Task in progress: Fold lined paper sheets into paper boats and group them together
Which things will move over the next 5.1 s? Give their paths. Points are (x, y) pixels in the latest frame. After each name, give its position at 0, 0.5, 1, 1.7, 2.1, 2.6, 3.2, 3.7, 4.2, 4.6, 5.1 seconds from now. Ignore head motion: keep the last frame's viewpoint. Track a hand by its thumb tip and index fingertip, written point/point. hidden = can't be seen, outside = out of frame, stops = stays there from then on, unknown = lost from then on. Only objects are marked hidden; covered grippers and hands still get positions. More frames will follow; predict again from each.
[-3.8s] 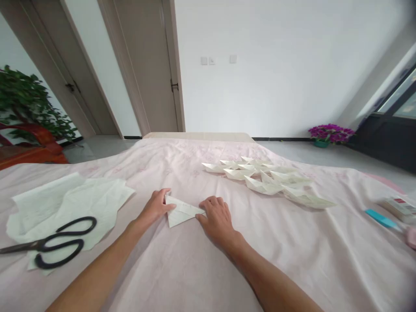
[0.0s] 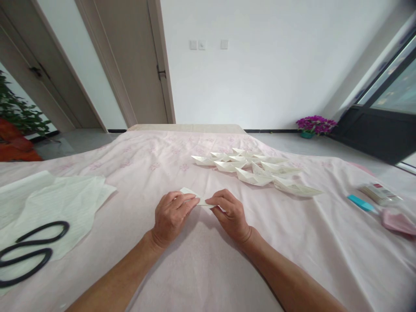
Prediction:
folded lined paper sheet: (196, 199) (195, 198) (192, 199) (193, 200) (190, 197) (190, 198) (191, 199) (190, 198) (194, 197) (195, 198) (192, 232)
left hand: (191, 205)/(199, 199) (197, 209)/(202, 207) (198, 219)/(203, 208) (188, 207)/(194, 198) (199, 215)/(206, 211) (199, 219)/(208, 214) (201, 220)/(208, 214) (200, 217)/(207, 213) (194, 211)/(203, 205) (194, 203)/(199, 204) (199, 209)/(203, 213)
right hand: (213, 204)/(206, 203) (216, 206)/(210, 209) (213, 212)/(209, 212) (212, 212)/(209, 214) (212, 211)/(213, 214) (213, 209)/(215, 209) (217, 206)/(216, 207) (214, 210)/(212, 209) (212, 210)/(213, 212) (214, 203)/(213, 206) (214, 200)/(214, 198)

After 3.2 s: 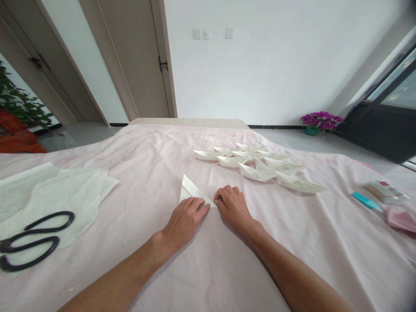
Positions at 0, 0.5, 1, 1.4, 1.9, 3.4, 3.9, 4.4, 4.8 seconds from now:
folded lined paper sheet: (193, 192) (192, 192) (196, 191) (197, 192) (194, 225) (198, 223) (199, 225) stops
left hand: (203, 213)/(210, 208) (202, 211)/(209, 207) (197, 204)/(205, 199) (196, 197)/(201, 198) (202, 202)/(206, 206) (205, 206)/(203, 205) stops
right hand: (219, 200)/(218, 201) (216, 204)/(214, 203) (214, 204)/(215, 206) (217, 197)/(215, 200) (217, 194)/(216, 192) (218, 198)/(214, 197) (216, 202)/(213, 204) (217, 199)/(217, 203) (216, 200)/(219, 202)

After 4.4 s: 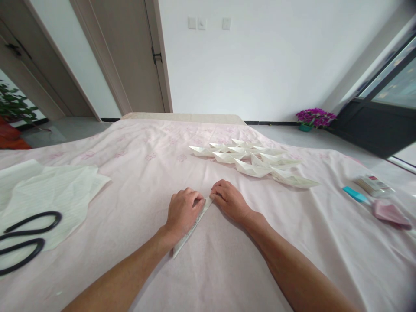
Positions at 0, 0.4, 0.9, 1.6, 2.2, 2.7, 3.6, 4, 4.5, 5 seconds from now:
folded lined paper sheet: (194, 223) (195, 224) (205, 208) (205, 206) (193, 190) (195, 201) (201, 201) (201, 203) stops
left hand: (202, 200)/(201, 204) (201, 201)/(200, 202) (202, 206)/(206, 203) (197, 210)/(200, 207) (186, 191)/(192, 191) (193, 188)/(200, 180) (191, 191)/(198, 179) (189, 191)/(199, 182) (186, 196)/(197, 188) (185, 201)/(199, 192)
right hand: (212, 195)/(212, 200) (211, 196)/(215, 198) (212, 195)/(215, 197) (209, 199)/(207, 198) (202, 197)/(204, 179) (196, 206)/(202, 174) (210, 192)/(202, 180) (210, 189)/(200, 183) (213, 203)/(201, 188) (214, 207)/(198, 193)

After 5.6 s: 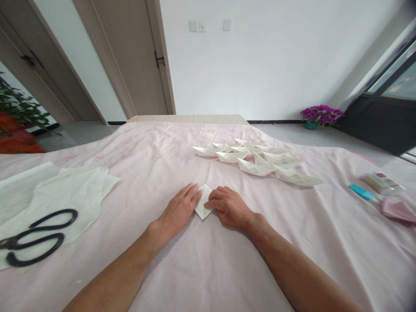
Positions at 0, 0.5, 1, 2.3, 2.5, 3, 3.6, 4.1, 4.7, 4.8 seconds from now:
folded lined paper sheet: (203, 202) (204, 200) (203, 199) (203, 188) (202, 192) (207, 190) (205, 188) (209, 193) (208, 186) (209, 186)
left hand: (191, 202)/(202, 193) (208, 215)/(205, 198) (217, 237)/(207, 204) (197, 192)/(195, 191) (198, 193)/(196, 190) (206, 206)/(214, 193) (211, 222)/(216, 199) (207, 214)/(208, 196) (197, 196)/(208, 187) (199, 197)/(208, 188)
right hand: (219, 209)/(206, 211) (218, 208)/(209, 212) (208, 205)/(202, 189) (212, 192)/(214, 177) (215, 192)/(211, 189) (218, 190)/(213, 191) (226, 201)/(214, 192) (229, 199)/(220, 194) (227, 205)/(216, 203) (227, 206)/(216, 203)

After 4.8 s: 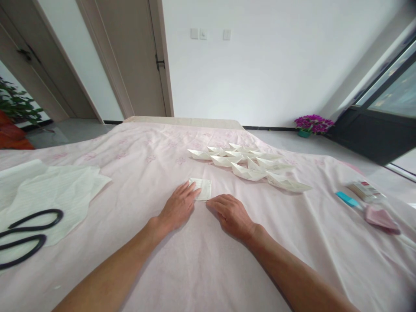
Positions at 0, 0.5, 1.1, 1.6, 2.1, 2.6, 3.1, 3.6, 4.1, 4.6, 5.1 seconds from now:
left hand: (191, 199)/(201, 190) (201, 208)/(208, 195) (196, 202)/(202, 194) (196, 204)/(202, 194) (196, 204)/(201, 194) (196, 204)/(201, 194) (198, 211)/(201, 194) (195, 207)/(199, 193) (192, 205)/(199, 194) stops
right hand: (218, 209)/(207, 206) (211, 205)/(204, 190) (218, 195)/(207, 190) (225, 194)/(211, 181) (223, 192)/(214, 176) (219, 193)/(213, 176) (218, 193)/(212, 176) (218, 193)/(211, 178) (218, 193)/(210, 183) (216, 193)/(213, 195) (214, 193)/(214, 195)

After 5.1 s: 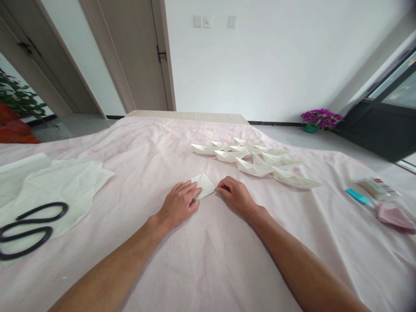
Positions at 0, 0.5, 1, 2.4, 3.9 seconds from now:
right hand: (218, 189)/(219, 191) (215, 193)/(212, 188) (216, 192)/(212, 188) (226, 189)/(213, 181) (216, 191)/(211, 192)

